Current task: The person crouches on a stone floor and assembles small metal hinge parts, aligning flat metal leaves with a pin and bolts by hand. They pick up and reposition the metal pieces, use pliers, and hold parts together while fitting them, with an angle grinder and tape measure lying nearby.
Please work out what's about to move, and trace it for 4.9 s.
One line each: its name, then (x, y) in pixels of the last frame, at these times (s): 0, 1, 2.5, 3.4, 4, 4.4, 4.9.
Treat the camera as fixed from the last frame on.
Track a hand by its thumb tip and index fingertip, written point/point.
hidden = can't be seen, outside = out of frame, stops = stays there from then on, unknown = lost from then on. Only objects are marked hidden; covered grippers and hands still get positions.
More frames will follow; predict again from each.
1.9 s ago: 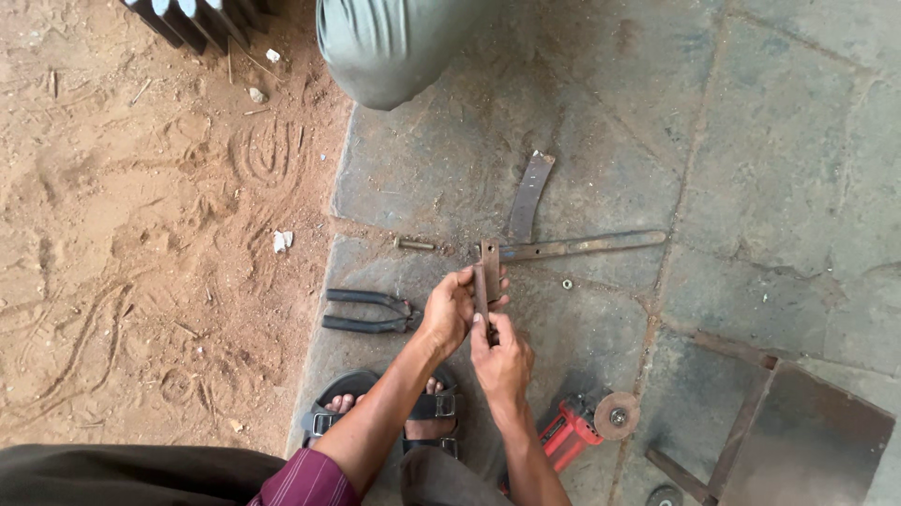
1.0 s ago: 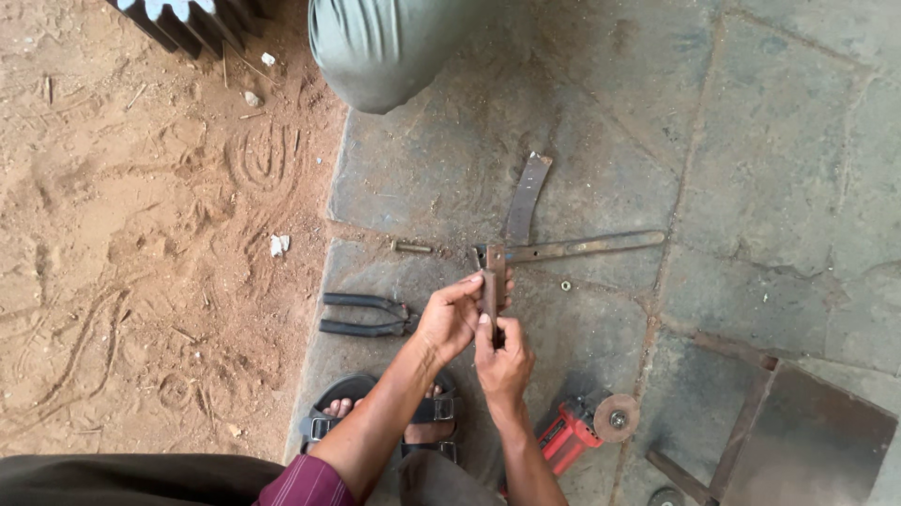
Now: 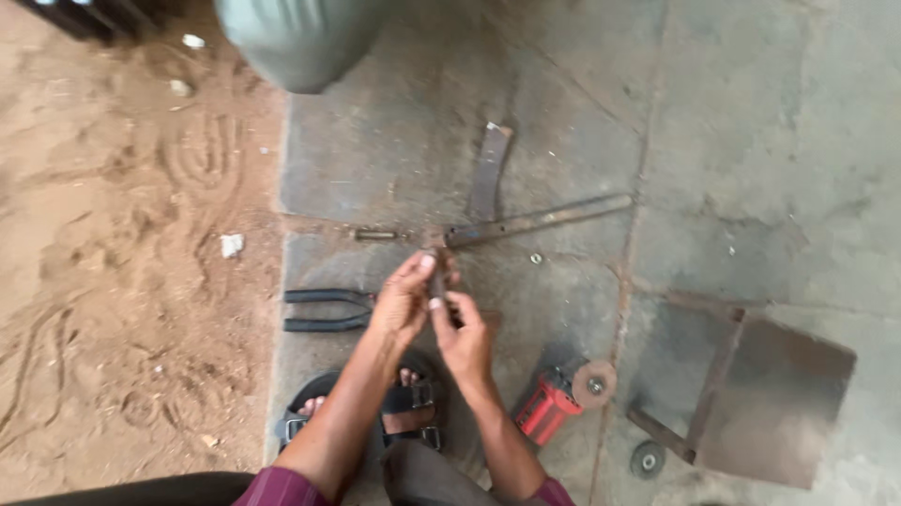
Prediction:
curved metal strip: (489, 171) (487, 183) (440, 302) (429, 322) (433, 316) stops
plain flat metal bar: (438, 285) (401, 289) (441, 275) (439, 290) stops
flat metal leaf with hole: (438, 253) (387, 228) (437, 240) (441, 247) (441, 247) (437, 248) (433, 250)
left hand: (429, 263)/(440, 251) (375, 244)/(389, 231) (422, 248)/(438, 243) (428, 259)/(446, 237) stops
right hand: (440, 307)/(445, 298) (486, 203)/(497, 189) (449, 305)/(456, 289) (451, 326)/(456, 311) (452, 320)/(457, 306) stops

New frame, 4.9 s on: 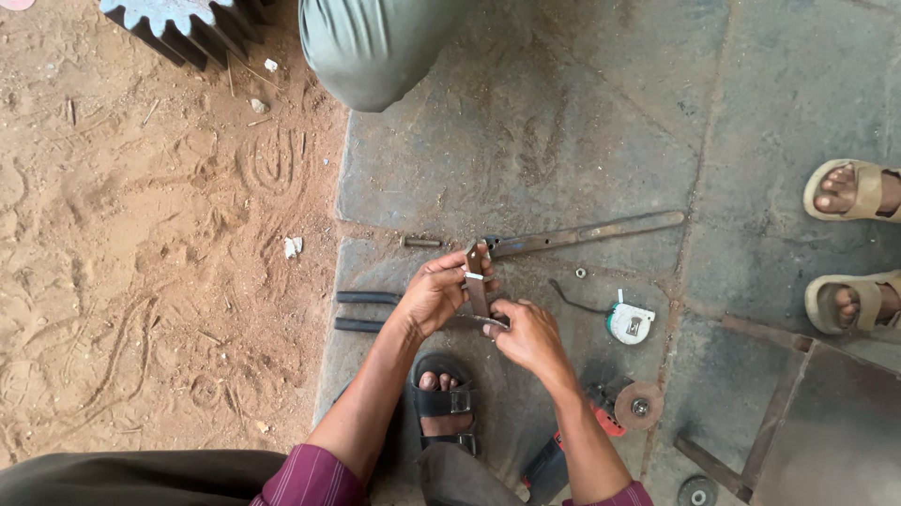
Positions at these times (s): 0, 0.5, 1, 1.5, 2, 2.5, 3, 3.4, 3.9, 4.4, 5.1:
curved metal strip: (472, 320) (476, 320) (505, 326) (557, 293) (564, 297) stops
plain flat metal bar: (477, 298) (477, 297) (503, 305) (556, 260) (559, 252) stops
flat metal leaf with hole: (474, 260) (471, 260) (447, 256) (452, 274) (491, 327) (478, 320) (484, 326) (500, 332) (504, 335) (504, 287) (488, 256)
white and teal tape measure: (629, 323) (629, 323) (629, 323) (629, 323) (629, 323) (632, 320) (620, 321) (593, 354) (476, 311) (451, 289) (483, 290)
left hand: (465, 269)/(484, 250) (462, 268)/(480, 249) (437, 252)/(451, 238) (450, 271)/(462, 269) (483, 339)/(496, 327) (469, 326)/(470, 310) (486, 337)/(491, 331) (510, 321)/(507, 287) (487, 325)/(466, 307) (457, 298)/(443, 289) (494, 323)/(488, 264)
right hand: (485, 330)/(496, 316) (483, 331)/(491, 313) (496, 349)/(504, 335) (563, 313)/(561, 295) (618, 295)/(618, 288) (612, 346)/(617, 330) (604, 345)/(627, 303) (589, 358)/(586, 340) (508, 343)/(526, 326) (522, 297)/(523, 291) (479, 307)/(477, 295)

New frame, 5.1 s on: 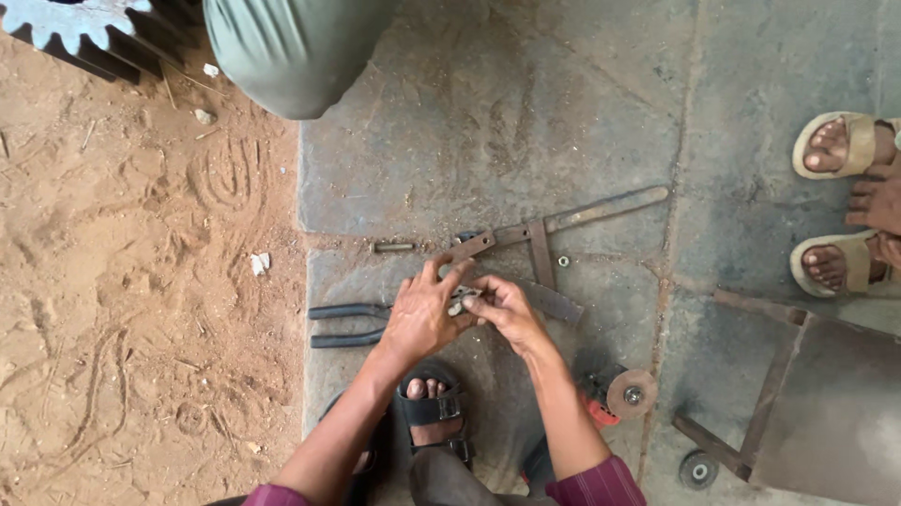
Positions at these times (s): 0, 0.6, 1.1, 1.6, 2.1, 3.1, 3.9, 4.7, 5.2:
white and teal tape measure: (459, 298) (412, 268) (423, 267) (428, 261) stops
left hand: (480, 321)/(469, 260) (433, 270)/(422, 258) (436, 263)/(428, 264) (442, 260)/(434, 254) (436, 258)/(430, 253) (447, 255)/(435, 248) stops
right hand: (466, 301)/(464, 289) (484, 239)/(490, 234) (495, 250)/(495, 235) (487, 253)/(485, 244) (504, 257)/(504, 244) (489, 250)/(487, 241) (486, 252)/(482, 242) (509, 238)/(511, 230) (509, 239)/(508, 231)

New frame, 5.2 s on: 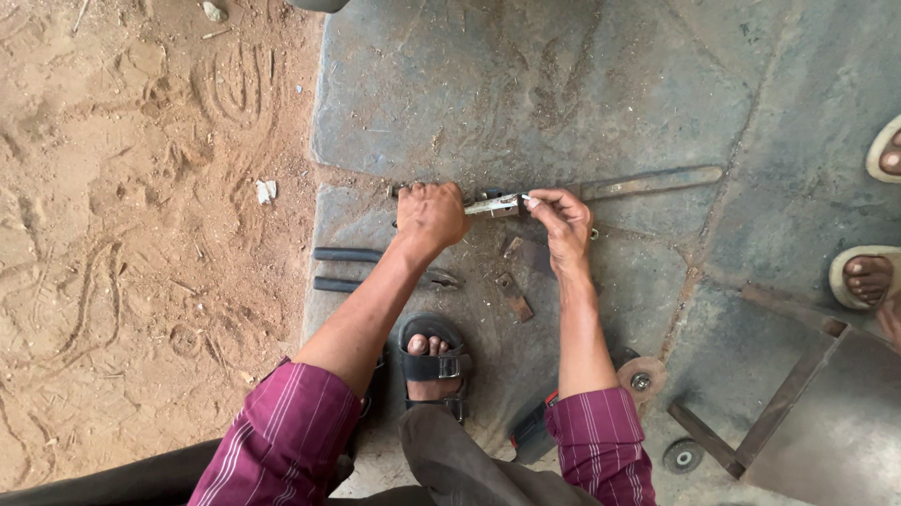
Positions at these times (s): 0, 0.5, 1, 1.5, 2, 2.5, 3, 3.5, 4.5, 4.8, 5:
flat metal leaf with hole: (501, 209) (501, 209) (484, 209) (484, 210) (483, 210) (485, 213) (492, 203) (490, 204) stops
small white chalk stick: (527, 200) (505, 202) (505, 201) (505, 206) (504, 204) (504, 214) (511, 202) (510, 198) (502, 203) stops
left hand: (467, 214)/(449, 203) (468, 203)/(441, 195) (480, 213)/(457, 214) (481, 212)/(456, 210) (481, 214)/(454, 212) (481, 214)/(455, 208) (488, 199)/(458, 196) (486, 206)/(465, 204) (478, 208)/(453, 207) stops
right hand: (533, 204)/(533, 194) (509, 206)/(508, 196) (510, 204)/(507, 194) (509, 209)/(507, 200) (508, 207)/(506, 197) (510, 214)/(509, 208) (516, 205)/(512, 198) (520, 201)/(519, 194) (505, 205)/(503, 196) stops

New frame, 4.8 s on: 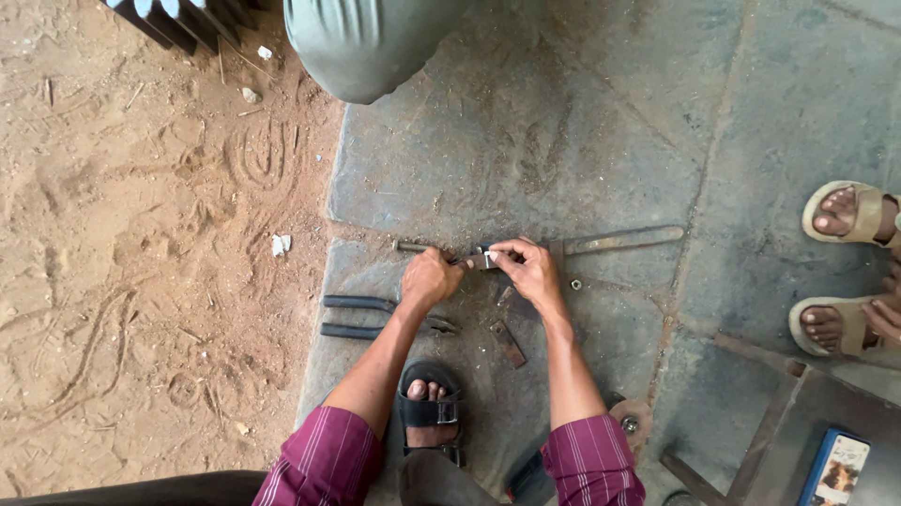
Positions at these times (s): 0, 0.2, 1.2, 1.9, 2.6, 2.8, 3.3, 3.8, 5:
flat metal leaf with hole: (477, 261) (478, 262) (475, 263) (484, 263) (492, 280) (496, 285) (506, 316) (519, 327) (410, 339)
white and teal tape measure: hidden hidden (394, 266) (385, 294) stops
small white chalk stick: (491, 253) (492, 254) (543, 265) (504, 260) (518, 265) (517, 298) (535, 311) (556, 320) (518, 381)
left hand: (469, 264)/(446, 262) (470, 264)/(446, 262) (404, 270)/(395, 252) (453, 281)/(450, 258) (486, 297)/(489, 298) (488, 298)/(491, 297) (485, 296)/(483, 303) (489, 315)/(492, 319) (379, 329)/(388, 322)
right hand: (494, 256)/(494, 247) (495, 258)/(494, 249) (538, 265)/(537, 251) (494, 265)/(494, 254) (506, 281)/(509, 254) (502, 307)/(509, 277) (520, 329)/(529, 297) (545, 330)/(556, 307) (567, 307)/(569, 294)

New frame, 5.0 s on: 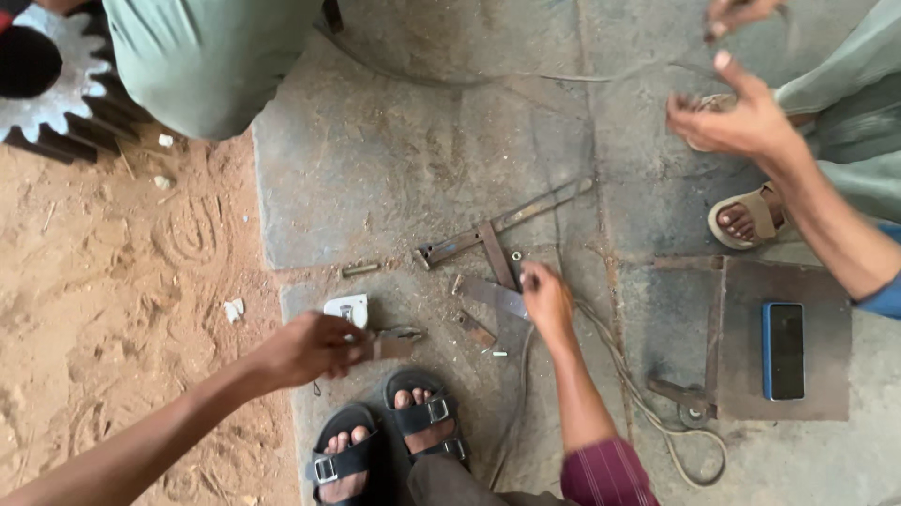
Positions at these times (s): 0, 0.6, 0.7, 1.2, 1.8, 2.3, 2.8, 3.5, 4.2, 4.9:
flat metal leaf with hole: (383, 347) (496, 335) (506, 334) (558, 338) (474, 315) (474, 315) (464, 333) (493, 359) (465, 390) (465, 390)
short rusty metal leaf: (476, 329) (466, 334) (465, 334) (459, 338) (428, 303) (428, 326) (437, 315) (452, 320) (450, 324) (449, 327)
white and teal tape measure: (346, 311) (346, 311) (346, 311) (346, 311) (346, 311) (346, 311) (346, 311) (345, 304) (383, 309) (407, 331)
small white chalk stick: (500, 354) (500, 354) (500, 354) (500, 354) (500, 354) (489, 334) (479, 314) (530, 361) (467, 304) (473, 346)
left hand: (356, 352)/(364, 344) (474, 341)/(482, 330) (478, 340)/(482, 321) (414, 345)/(433, 327) (408, 316)/(427, 300) (414, 334)/(417, 313) (422, 326)/(421, 315) (371, 302)/(363, 275) (387, 318)/(369, 305) (434, 350)/(440, 327)
right hand: (526, 277)/(524, 264) (523, 344)/(517, 327) (528, 344)/(524, 331) (573, 352)/(572, 341) (509, 350)/(514, 337) (499, 342)/(492, 322) (477, 343)/(477, 329) (520, 365)/(517, 354) (446, 324)/(459, 310) (474, 354)/(470, 344)

